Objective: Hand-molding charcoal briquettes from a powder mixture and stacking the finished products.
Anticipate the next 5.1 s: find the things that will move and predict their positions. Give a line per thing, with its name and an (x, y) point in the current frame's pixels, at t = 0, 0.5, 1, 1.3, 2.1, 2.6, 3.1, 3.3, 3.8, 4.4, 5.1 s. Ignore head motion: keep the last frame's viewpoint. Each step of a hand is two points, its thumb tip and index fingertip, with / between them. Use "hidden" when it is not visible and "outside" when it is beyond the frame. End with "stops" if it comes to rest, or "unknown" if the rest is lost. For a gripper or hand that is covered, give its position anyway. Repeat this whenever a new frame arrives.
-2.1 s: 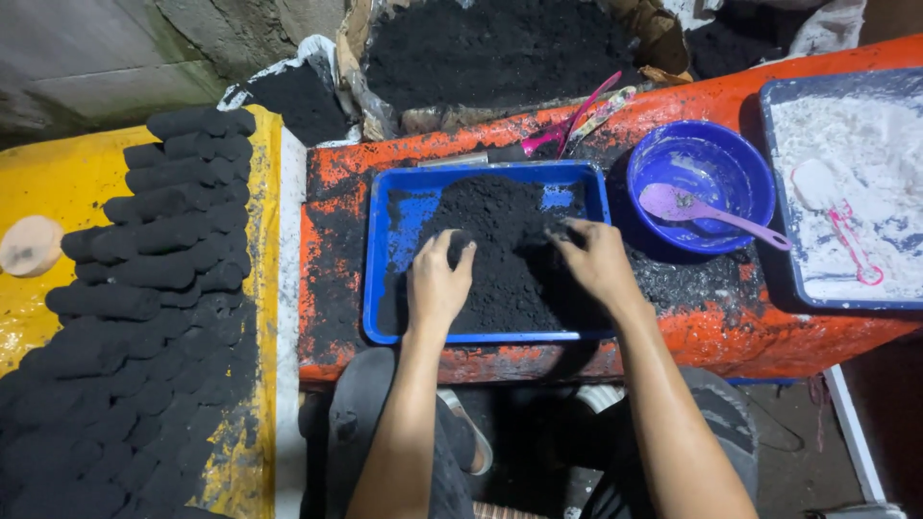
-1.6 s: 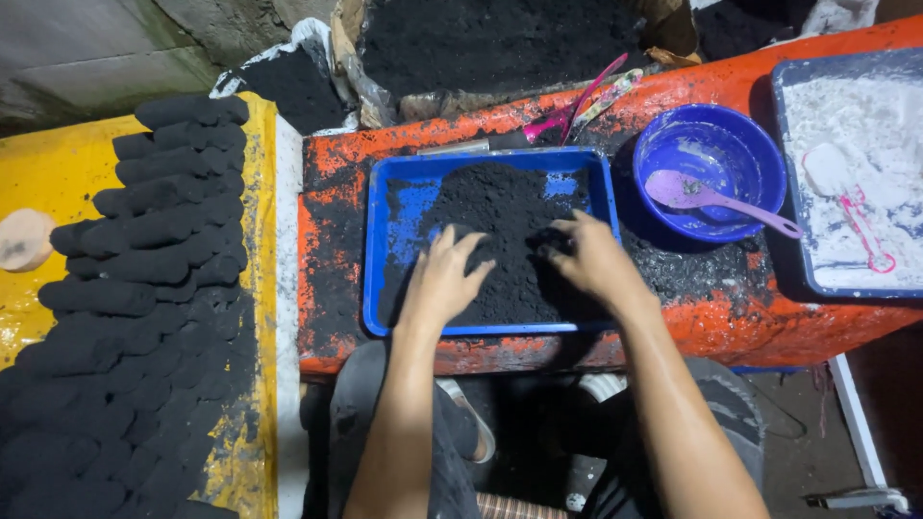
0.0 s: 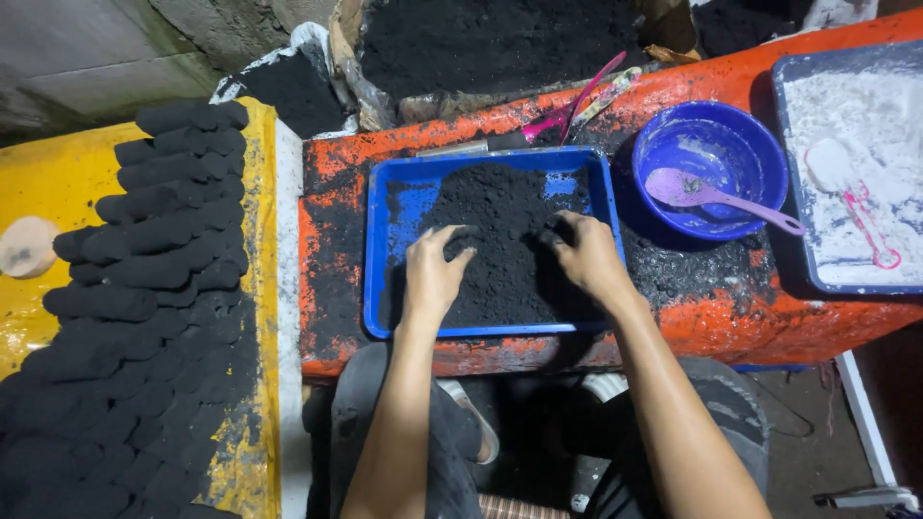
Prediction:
left hand: (471, 255)/(469, 231) (461, 242)/(460, 226) (478, 263)/(471, 251) (487, 258)/(474, 246) (480, 249)/(472, 256) (482, 252)/(469, 244) (476, 259)/(448, 233) (516, 258)/(463, 236) (489, 223)/(462, 215) (461, 221)/(446, 218) (521, 241)/(472, 222)
right hand: (550, 246)/(548, 224) (567, 280)/(569, 256) (552, 264)/(549, 243) (545, 284)/(534, 245) (544, 250)/(535, 230) (517, 255)/(508, 225) (526, 273)/(531, 215) (528, 308)/(528, 220) (508, 260)/(508, 232) (521, 207)/(524, 211) (515, 300)/(504, 207)

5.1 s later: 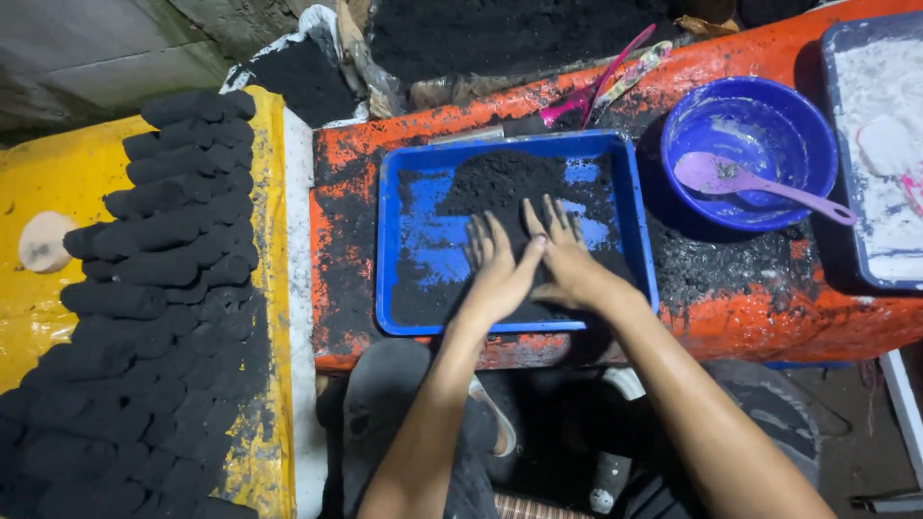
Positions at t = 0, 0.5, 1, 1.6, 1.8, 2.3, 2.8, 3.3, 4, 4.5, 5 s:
left hand: (544, 235)/(492, 215) (494, 218)/(486, 208) (504, 215)/(490, 221) (539, 273)/(530, 222) (516, 262)/(518, 235) (521, 263)/(513, 236) (515, 230)/(503, 225) (491, 227)/(482, 215) (512, 249)/(469, 205) (515, 235)/(505, 207) (483, 210)/(474, 217)
right hand: (536, 296)/(526, 199) (555, 219)/(554, 187) (577, 217)/(571, 202) (556, 274)/(538, 198) (554, 263)/(538, 224) (574, 234)/(572, 203) (556, 247)/(543, 204) (561, 224)/(555, 198) (577, 230)/(572, 187) (524, 245)/(525, 207) (499, 224)/(505, 162)

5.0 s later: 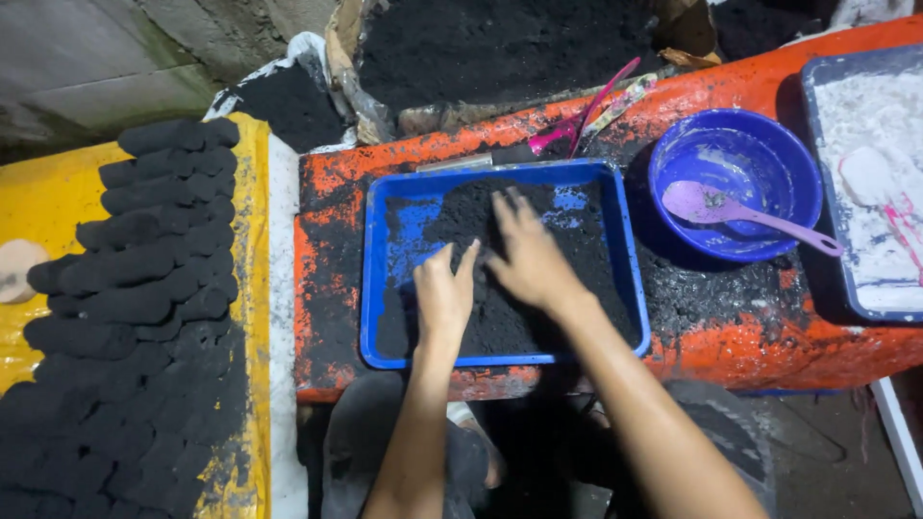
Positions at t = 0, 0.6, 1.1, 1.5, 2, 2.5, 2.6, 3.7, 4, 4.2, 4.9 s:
left hand: (473, 245)/(464, 250) (475, 249)/(465, 248) (470, 245)/(462, 240) (474, 240)/(464, 239) (479, 245)/(470, 238) (521, 308)/(524, 281) (519, 306)/(523, 279) (508, 306)/(511, 276) (498, 313)/(506, 280) (502, 313)/(510, 275) (498, 266)/(498, 254)
right hand: (489, 258)/(496, 196) (496, 334)/(481, 257) (511, 290)/(500, 245) (527, 317)/(509, 269) (535, 274)/(533, 249) (565, 239)/(564, 241) (557, 239)/(559, 245) (560, 259)/(558, 226) (560, 258)/(555, 227) (549, 259)/(545, 217) (545, 260)/(530, 202)

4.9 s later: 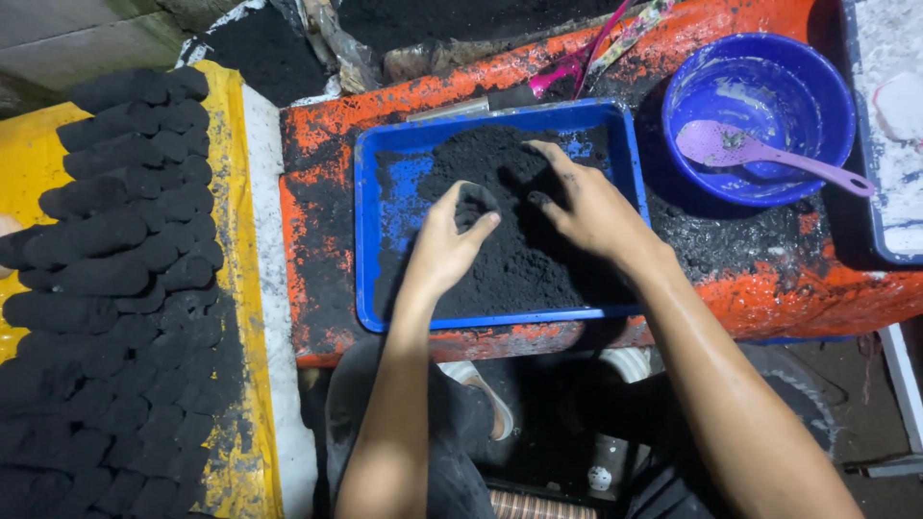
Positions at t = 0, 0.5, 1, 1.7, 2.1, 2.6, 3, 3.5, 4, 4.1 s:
left hand: (496, 221)/(495, 207) (486, 212)/(485, 207) (476, 219)/(454, 215) (477, 258)/(454, 209) (487, 232)/(480, 206) (457, 206)/(448, 188) (462, 207)/(461, 187) (471, 211)/(474, 190) (482, 209)/(477, 186) (471, 204)/(472, 179)
right hand: (548, 212)/(530, 145) (541, 211)/(524, 174) (541, 231)/(528, 199) (564, 221)/(558, 173) (530, 227)/(519, 203) (562, 245)/(553, 192) (577, 290)/(545, 195) (509, 245)/(494, 200) (536, 204)/(540, 173) (535, 199)/(540, 192)

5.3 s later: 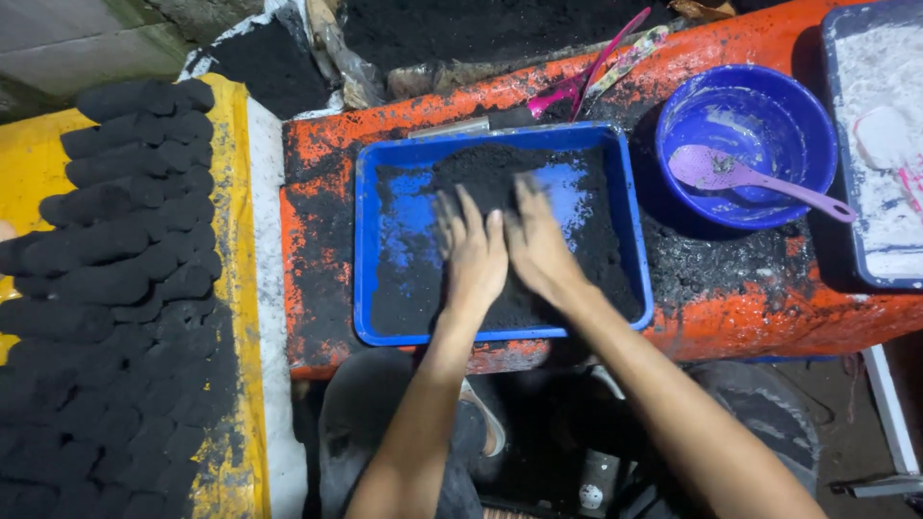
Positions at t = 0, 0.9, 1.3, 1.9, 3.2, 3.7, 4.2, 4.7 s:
black charcoal powder mixture: (499, 219) (510, 218) (515, 218) (517, 223) (509, 228) (516, 232) (510, 227) (509, 235)
left hand: (498, 206)/(461, 182) (506, 200)/(510, 224) (495, 178)/(490, 193) (503, 190)/(508, 213) (493, 220)/(481, 203) (500, 214)/(486, 223) (527, 224)/(473, 199) (501, 220)/(487, 202)
right hand: (510, 217)/(515, 178) (506, 202)/(514, 191) (526, 172)/(523, 176) (532, 182)/(530, 203) (549, 203)/(554, 185) (567, 218)/(564, 197) (533, 270)/(531, 178) (567, 228)/(568, 208)

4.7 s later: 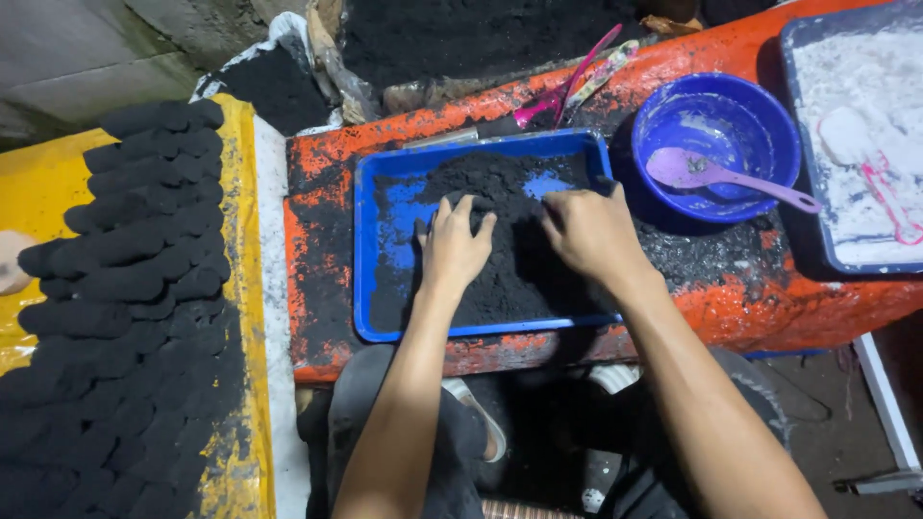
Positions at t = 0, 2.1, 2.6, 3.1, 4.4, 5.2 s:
left hand: (490, 220)/(478, 205) (479, 341)/(452, 319) (487, 364)/(463, 342) (486, 289)/(460, 262) (504, 206)/(496, 199) (491, 212)/(483, 232)

